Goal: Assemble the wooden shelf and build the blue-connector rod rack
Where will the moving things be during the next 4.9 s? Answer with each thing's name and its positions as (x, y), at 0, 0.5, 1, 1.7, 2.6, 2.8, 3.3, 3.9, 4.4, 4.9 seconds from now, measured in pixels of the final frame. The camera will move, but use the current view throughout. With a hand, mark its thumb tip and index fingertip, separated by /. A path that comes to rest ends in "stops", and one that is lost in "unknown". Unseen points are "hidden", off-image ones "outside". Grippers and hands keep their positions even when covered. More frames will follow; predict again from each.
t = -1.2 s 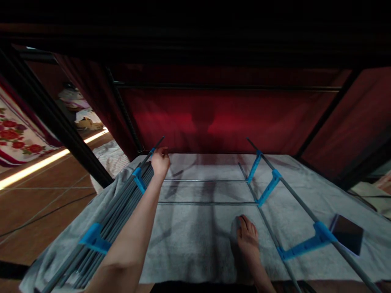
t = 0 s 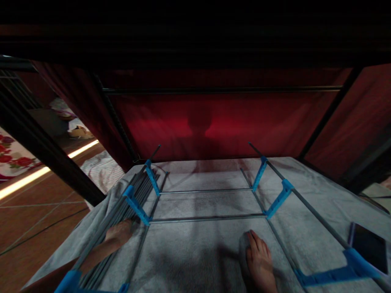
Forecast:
metal rack frame with blue connectors: (208, 218) (208, 218) (208, 218) (208, 218) (222, 214) (223, 215) (223, 215) (210, 217) (205, 217) (200, 217)
gray metal rod: hidden hidden (163, 148) (188, 171) (194, 173) (194, 173) (195, 170) (201, 169) stops
right hand: (250, 250)/(247, 235) (251, 249)/(245, 234) (253, 241)/(247, 228) (254, 202)/(254, 192) (261, 167)/(260, 162) (261, 167)/(260, 162) (261, 166)/(259, 162) (257, 176)/(264, 167) (229, 172)/(225, 162) (187, 174)/(178, 168)

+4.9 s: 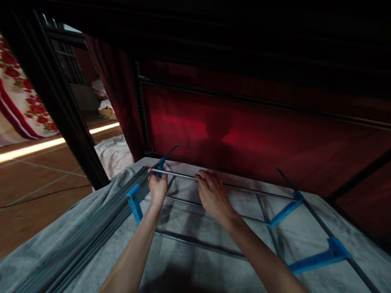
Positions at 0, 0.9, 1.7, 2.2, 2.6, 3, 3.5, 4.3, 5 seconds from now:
metal rack frame with blue connectors: (205, 245) (195, 241) (195, 242) (196, 241) (195, 243) (196, 240) (208, 243) (210, 258) (211, 282)
gray metal rod: (217, 183) (224, 183) (225, 184) (225, 184) (225, 184) (222, 182) (217, 183) stops
left hand: (165, 172)/(162, 167) (163, 168)/(165, 163) (164, 170)/(165, 167) (165, 170)/(166, 166) (165, 170)/(165, 165) (166, 170)/(165, 167) (169, 184)/(165, 185) (163, 198)/(160, 198) (155, 210)/(154, 208)
right hand: (203, 187)/(194, 177) (191, 177)/(178, 170) (190, 178)/(179, 170) (187, 177)/(179, 170) (185, 176)/(178, 171) (188, 182)/(180, 171) (283, 256)/(279, 253) (306, 289)/(300, 283) outside

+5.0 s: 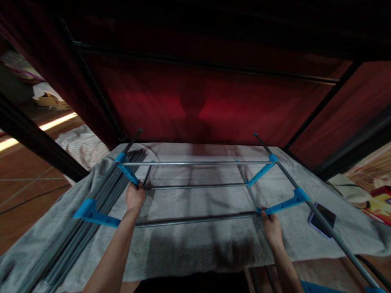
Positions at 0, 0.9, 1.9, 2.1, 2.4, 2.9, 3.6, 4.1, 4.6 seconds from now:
metal rack frame with blue connectors: (199, 218) (199, 219) (205, 211) (205, 211) (206, 211) (206, 212) (204, 215) (193, 217) (189, 215)
gray metal rod: (197, 163) (197, 163) (191, 162) (192, 162) (192, 162) (192, 163) (188, 163) (198, 165) (200, 165)
left hand: (142, 184)/(141, 183) (153, 192)/(153, 181) (181, 167)/(180, 164) (181, 166)/(180, 164) (180, 166)/(179, 163) (181, 164)/(181, 164) (182, 166)/(183, 159) (138, 179)/(130, 178) (133, 164)/(134, 166)
right hand: (262, 212)/(261, 210) (256, 221)/(254, 214) (262, 165)/(261, 163) (262, 165)/(261, 163) (262, 165)/(261, 163) (262, 165)/(261, 164) (262, 165)/(262, 163) (242, 181)/(247, 174) (206, 167)/(205, 162)

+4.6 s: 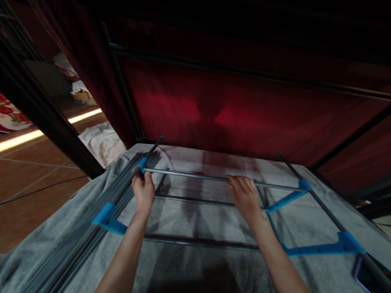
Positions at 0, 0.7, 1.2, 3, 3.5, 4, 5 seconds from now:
metal rack frame with blue connectors: (205, 243) (204, 241) (204, 242) (210, 249) (210, 244) (213, 237) (208, 229)
left hand: (150, 171)/(150, 171) (149, 173)/(151, 175) (150, 172)/(150, 175) (153, 195)/(143, 184) (158, 200)/(153, 195) (157, 191)/(153, 194) (160, 189)/(154, 186)
right hand: (228, 185)/(227, 178) (228, 182)/(226, 181) (228, 182)/(225, 180) (242, 207)/(236, 193) (237, 251)/(232, 242) (235, 245)/(231, 238) (232, 237)/(229, 231)

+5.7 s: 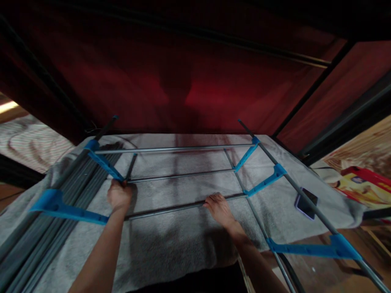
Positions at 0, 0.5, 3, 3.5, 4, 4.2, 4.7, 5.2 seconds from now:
gray metal rod: hidden hidden hidden hidden hidden (146, 163) (173, 166) (176, 163)
right hand: (204, 204)/(206, 207) (205, 205)/(205, 206) (213, 221)/(205, 218) (212, 221)/(205, 217) stops

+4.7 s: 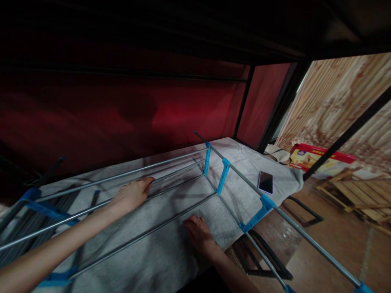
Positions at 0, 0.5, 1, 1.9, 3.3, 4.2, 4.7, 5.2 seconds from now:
metal rack frame with blue connectors: (165, 221) (165, 221) (165, 221) (165, 221) (165, 221) (167, 229) (161, 233) hidden
gray metal rod: (134, 190) (139, 186) (139, 187) (140, 186) (148, 184) (153, 182) (150, 182) (149, 183)
left hand: (152, 184)/(155, 183) (157, 180)/(158, 179) (157, 181)/(159, 180) (157, 181)/(159, 177) (129, 192)/(132, 190) (34, 214)/(63, 212) (36, 215)/(65, 212) unknown
right hand: (190, 229)/(183, 229) (189, 229)/(183, 229) (190, 230)/(183, 229) (190, 230)/(183, 229) (166, 181)/(160, 179) (165, 181)/(160, 179) (87, 210)/(86, 210) (77, 216)/(57, 213)

